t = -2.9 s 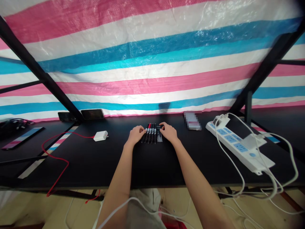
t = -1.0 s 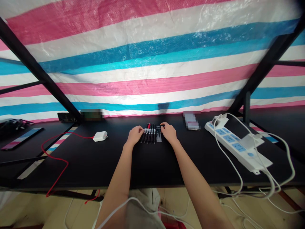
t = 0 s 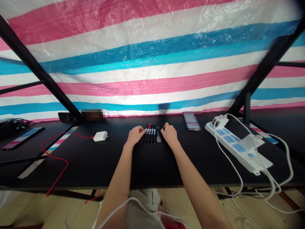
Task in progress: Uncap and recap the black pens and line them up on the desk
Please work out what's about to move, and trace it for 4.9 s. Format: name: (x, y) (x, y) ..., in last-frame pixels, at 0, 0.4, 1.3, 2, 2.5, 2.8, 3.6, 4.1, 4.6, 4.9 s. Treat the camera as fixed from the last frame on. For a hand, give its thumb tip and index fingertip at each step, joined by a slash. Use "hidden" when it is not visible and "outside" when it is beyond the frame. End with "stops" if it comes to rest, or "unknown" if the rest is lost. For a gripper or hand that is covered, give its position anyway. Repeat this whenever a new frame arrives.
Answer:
black pen with white label: (144, 132) (143, 130) (148, 126) (147, 126) (147, 127) (147, 127) (137, 118) (132, 127) (127, 131) (127, 131)
thin pen refill: (163, 130) (166, 129) (165, 125) (164, 123) (165, 121) (165, 121) (139, 105) hidden hidden hidden
left hand: (146, 130)/(143, 133) (143, 132)/(141, 132) (145, 128)/(145, 127) (146, 128)/(147, 128) (147, 128)/(148, 128) (147, 129)/(148, 129) (137, 121)/(137, 121) (133, 128)/(131, 130) (144, 129)/(142, 129) (147, 130)/(143, 131)
right hand: (164, 129)/(165, 127) (167, 129)/(169, 127) (164, 119)/(160, 126) (160, 122)/(157, 123) (163, 119)/(160, 120) (163, 119)/(161, 121) (162, 126)/(161, 128) (160, 130)/(162, 132) (161, 132)/(162, 131) (162, 131)/(163, 130)

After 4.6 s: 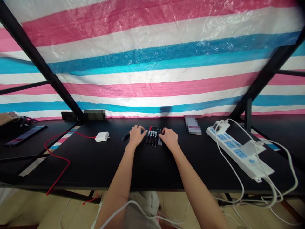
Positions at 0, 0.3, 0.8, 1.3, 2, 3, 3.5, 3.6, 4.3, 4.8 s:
pen with red grip: (149, 135) (149, 134) (144, 131) (142, 128) (149, 129) (150, 130) (152, 130) (153, 130) (145, 125) (136, 129)
thin pen refill: hidden (161, 135) (162, 132) (164, 131) (167, 127) (167, 126) (166, 125) (165, 125) (148, 116) hidden
left hand: (146, 130)/(143, 130) (148, 132)/(144, 132) (145, 132)/(142, 132) (142, 129)/(140, 130) (147, 131)/(151, 127) (149, 132)/(152, 129) (150, 132)/(153, 130) (150, 132)/(153, 130) (144, 126)/(145, 124) (136, 131)/(136, 130)
right hand: (162, 134)/(163, 134) (164, 134)/(164, 133) (163, 132)/(164, 135) (165, 124)/(162, 131) (166, 123)/(160, 123) (166, 122)/(160, 126) (163, 122)/(158, 126) (160, 124)/(157, 127) (157, 127)/(154, 129) (157, 128)/(154, 130)

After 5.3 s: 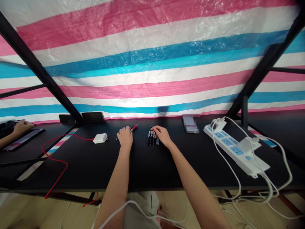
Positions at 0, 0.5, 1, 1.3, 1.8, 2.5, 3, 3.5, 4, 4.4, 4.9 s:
black pen with white label: (149, 136) (149, 136) (149, 136) (149, 136) (149, 136) (143, 133) (143, 133) (143, 129) (146, 128) (148, 129) (148, 129)
thin pen refill: hidden hidden hidden hidden (158, 135) (160, 136) (160, 132) (160, 128) (163, 126) stops
left hand: (131, 132)/(131, 130) (130, 132)/(130, 131) (131, 131)/(131, 129) (143, 130)/(143, 127) (149, 135)/(149, 132) (145, 135)/(144, 132) (144, 134)/(144, 130) (142, 130)/(143, 125) (144, 131)/(147, 127) (147, 131)/(150, 128) (148, 132)/(151, 129)
right hand: (154, 129)/(151, 130) (154, 129)/(151, 131) (159, 127)/(156, 128) (159, 133)/(158, 133) (158, 134)/(158, 133) (164, 132)/(165, 132) (160, 132)/(162, 135) (157, 125)/(154, 132) (156, 126)/(156, 127) stops

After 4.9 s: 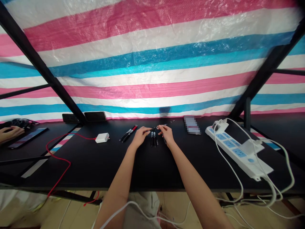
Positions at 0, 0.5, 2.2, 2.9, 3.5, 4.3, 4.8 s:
black pen with white label: (150, 129) (150, 130) (150, 128) (140, 124) (140, 126) (131, 132) (131, 131)
thin pen refill: (165, 125) (165, 125) (163, 119) (149, 107) (148, 116) hidden hidden
left hand: (149, 132)/(152, 129) (149, 132)/(152, 130) (151, 130)/(153, 127) (144, 125)/(144, 122) (145, 126)/(145, 124) (134, 132)/(133, 130) (131, 132)/(128, 129)
right hand: (160, 126)/(158, 127) (160, 125)/(158, 127) (163, 124)/(160, 125) (164, 134)/(162, 131) (165, 133)/(166, 133) stops

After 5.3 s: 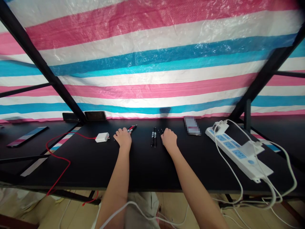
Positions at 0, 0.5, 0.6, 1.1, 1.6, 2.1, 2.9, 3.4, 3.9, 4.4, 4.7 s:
pen with red grip: (132, 129) (131, 129) (124, 132) stops
black pen with white label: (152, 137) (152, 137) (152, 137) (152, 137) (150, 137) (147, 134) (149, 130) (151, 130) stops
thin pen refill: (161, 135) (161, 135) (161, 135) (160, 136) (159, 136) (158, 135) (162, 127) (163, 127) (165, 126) stops
left hand: (129, 132)/(126, 130) (131, 130)/(124, 124) (134, 128)/(128, 122) (152, 135)/(152, 133) (151, 135)/(150, 133) (148, 134)/(145, 136) (148, 132)/(151, 130) (151, 132)/(152, 131) stops
right hand: (164, 134)/(166, 133) (165, 134)/(166, 135) (164, 134)/(166, 135) (161, 133)/(164, 136) (159, 133)/(163, 136) (158, 132)/(160, 136) (162, 123)/(156, 128) (160, 125)/(157, 127) (163, 124)/(160, 126) stops

